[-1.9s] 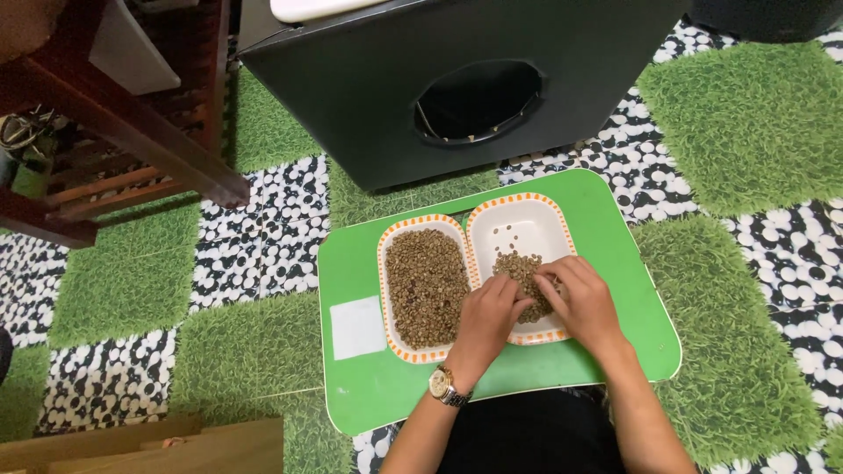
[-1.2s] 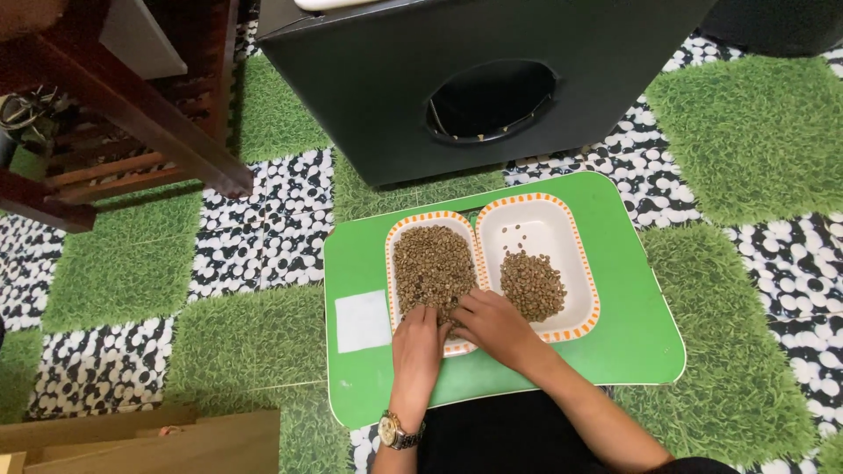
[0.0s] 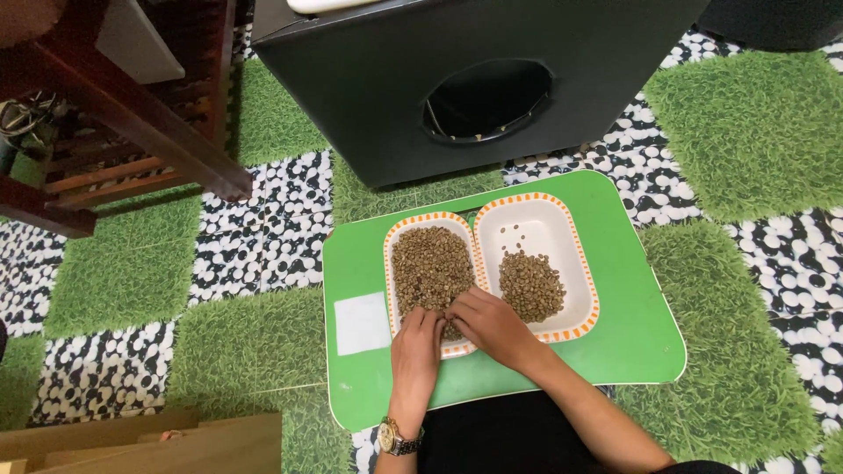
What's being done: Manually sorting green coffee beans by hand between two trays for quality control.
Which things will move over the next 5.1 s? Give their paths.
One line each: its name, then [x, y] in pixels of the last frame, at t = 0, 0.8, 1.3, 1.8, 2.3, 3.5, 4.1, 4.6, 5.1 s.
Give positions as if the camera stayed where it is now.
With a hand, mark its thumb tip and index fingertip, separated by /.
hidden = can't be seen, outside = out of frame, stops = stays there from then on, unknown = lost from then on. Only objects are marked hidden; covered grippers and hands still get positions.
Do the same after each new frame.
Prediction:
left hand: [443, 322]/[440, 321] [465, 320]/[457, 322] [536, 304]/[515, 311] [529, 294]/[510, 301] [449, 334]/[436, 327] [445, 325]/[436, 329] [494, 317]/[478, 319] [550, 306]/[537, 300] [472, 312]/[455, 321]
right hand: [455, 322]/[451, 315] [481, 311]/[484, 304] [547, 279]/[547, 276] [543, 296]/[542, 291] [463, 335]/[464, 320] [450, 326]/[453, 316] [524, 288]/[522, 278] [552, 278]/[549, 275] [493, 300]/[492, 286]

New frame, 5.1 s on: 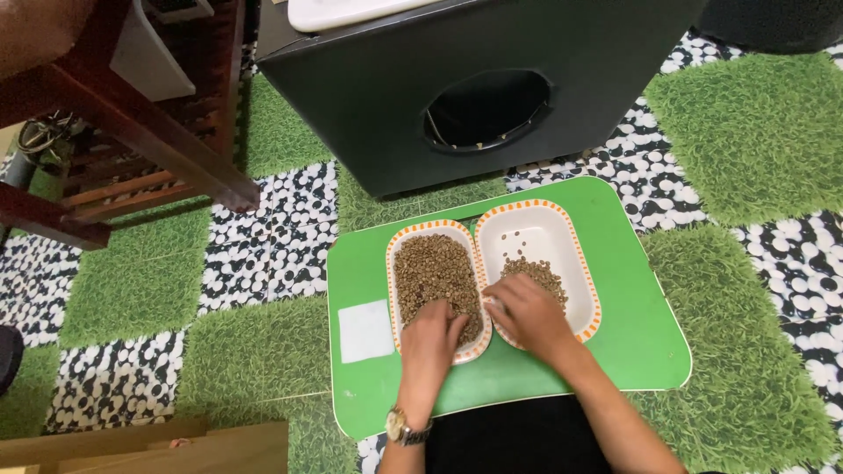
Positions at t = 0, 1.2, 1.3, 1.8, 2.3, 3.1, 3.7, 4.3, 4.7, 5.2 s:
left hand: [467, 317]/[451, 325] [431, 324]/[428, 321] [432, 324]/[428, 323] [434, 326]/[430, 325] [432, 327]/[428, 326] [435, 325]/[431, 323] [501, 305]/[494, 304] [532, 300]/[517, 298] [513, 302]/[497, 301] [435, 322]/[425, 317]
right hand: [489, 305]/[487, 290] [449, 311]/[444, 303] [447, 312]/[442, 301] [445, 313]/[444, 306] [441, 316]/[440, 309] [455, 311]/[449, 305] [523, 283]/[519, 279] [538, 284]/[541, 282] [530, 284]/[532, 284] [450, 312]/[452, 301]

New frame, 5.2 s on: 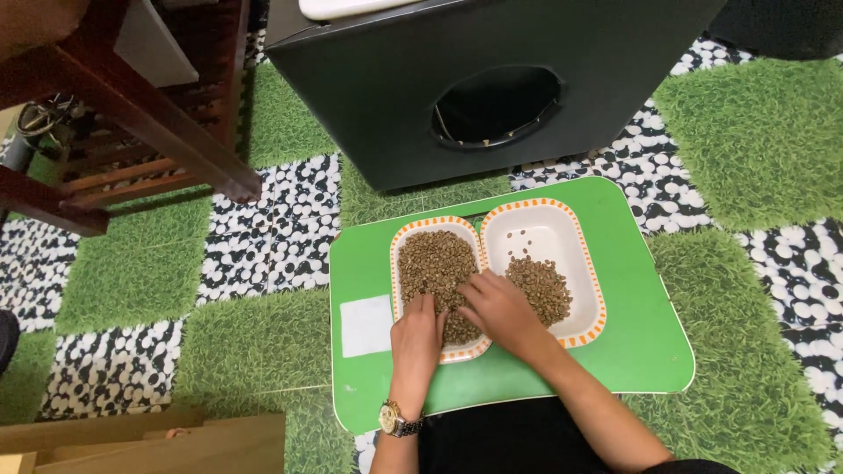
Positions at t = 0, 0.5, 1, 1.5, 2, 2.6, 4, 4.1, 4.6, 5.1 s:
left hand: [446, 314]/[435, 308] [439, 312]/[436, 313] [436, 313]/[434, 309] [436, 315]/[434, 307] [435, 317]/[434, 313] [433, 319]/[433, 314] [438, 315]/[437, 312] [442, 312]/[441, 310] [539, 305]/[528, 304] [523, 298]/[510, 298]
right hand: [462, 305]/[463, 293] [449, 307]/[454, 302] [452, 307]/[451, 300] [450, 305]/[450, 300] [449, 299]/[447, 279] [445, 296]/[445, 289] [455, 295]/[450, 288] [467, 291]/[464, 286] [560, 268]/[556, 264] [546, 276]/[546, 272]

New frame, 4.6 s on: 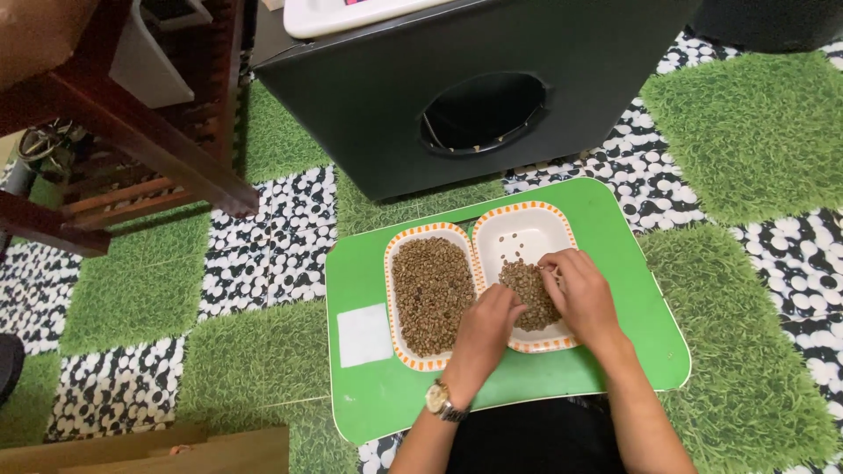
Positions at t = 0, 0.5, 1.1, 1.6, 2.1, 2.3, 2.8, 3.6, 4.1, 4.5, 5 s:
left hand: [526, 307]/[514, 306] [510, 301]/[497, 302] [428, 319]/[421, 317] [425, 318]/[424, 314] [426, 318]/[424, 314] [426, 317]/[424, 314] [446, 315]/[443, 314] [511, 302]/[504, 300] [431, 318]/[420, 316] [426, 319]/[422, 310] [427, 318]/[422, 318]
right hand: [545, 270]/[540, 266] [531, 279]/[531, 274] [437, 310]/[436, 298] [432, 308]/[434, 303] [432, 309]/[436, 306] [432, 310]/[436, 306] [480, 294]/[483, 288] [527, 280]/[531, 282] [447, 305]/[447, 290] [437, 307]/[439, 299] [434, 309]/[440, 303]

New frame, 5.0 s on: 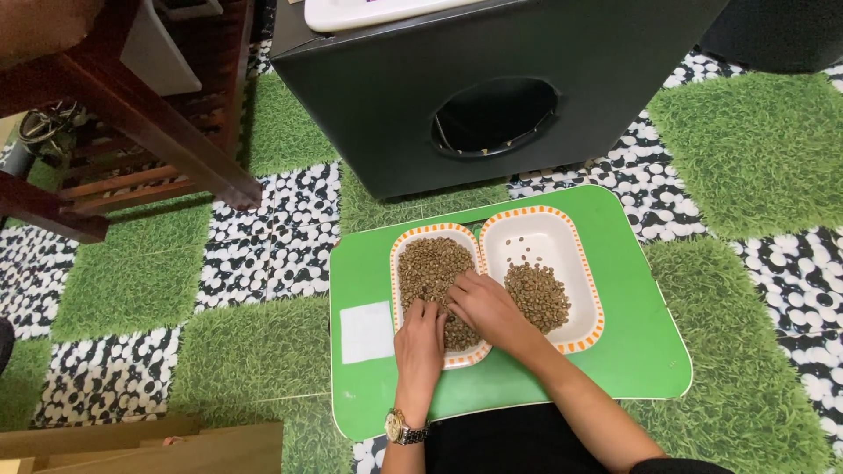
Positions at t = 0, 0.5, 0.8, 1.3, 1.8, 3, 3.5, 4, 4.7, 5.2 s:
left hand: [442, 316]/[438, 315] [456, 319]/[446, 324] [483, 317]/[473, 319] [534, 315]/[519, 311] [512, 308]/[499, 310] [440, 320]/[437, 316] [443, 317]/[440, 310] [493, 319]/[484, 321] [533, 314]/[519, 309] [451, 318]/[437, 309]
right hand: [449, 306]/[455, 301] [463, 303]/[468, 299] [505, 293]/[509, 291] [544, 290]/[547, 288] [541, 291]/[545, 285] [450, 311]/[455, 305] [452, 309]/[455, 303] [512, 293]/[513, 288] [543, 285]/[549, 281] [461, 307]/[463, 288]

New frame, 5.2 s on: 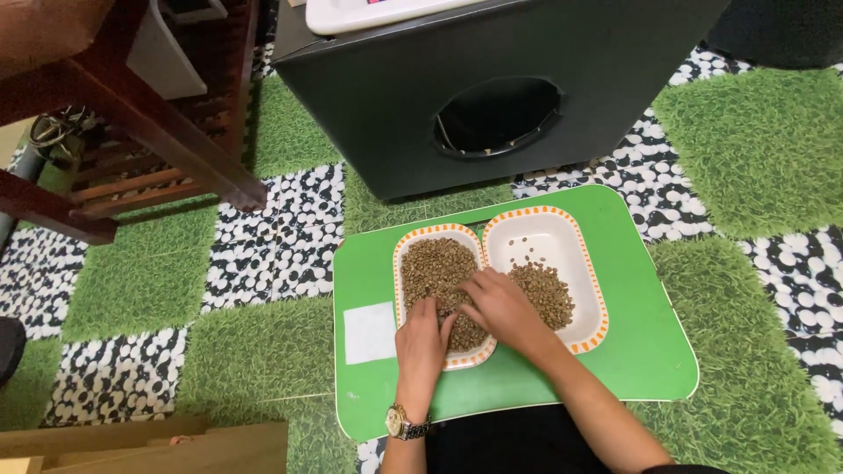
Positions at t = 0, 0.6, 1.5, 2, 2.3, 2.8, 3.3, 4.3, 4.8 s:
left hand: [452, 316]/[438, 307] [442, 317]/[438, 312] [447, 310]/[442, 303] [457, 306]/[456, 303] [453, 306]/[454, 304] [454, 307]/[450, 308] [461, 309]/[462, 298] [463, 311]/[448, 298] [453, 307]/[450, 307]
right hand: [462, 306]/[464, 286] [447, 311]/[451, 304] [468, 303]/[465, 295] [533, 284]/[528, 280] [541, 281]/[537, 277] [538, 285]/[542, 284] [541, 283]/[543, 280] [540, 285]/[543, 285] [506, 296]/[511, 295]

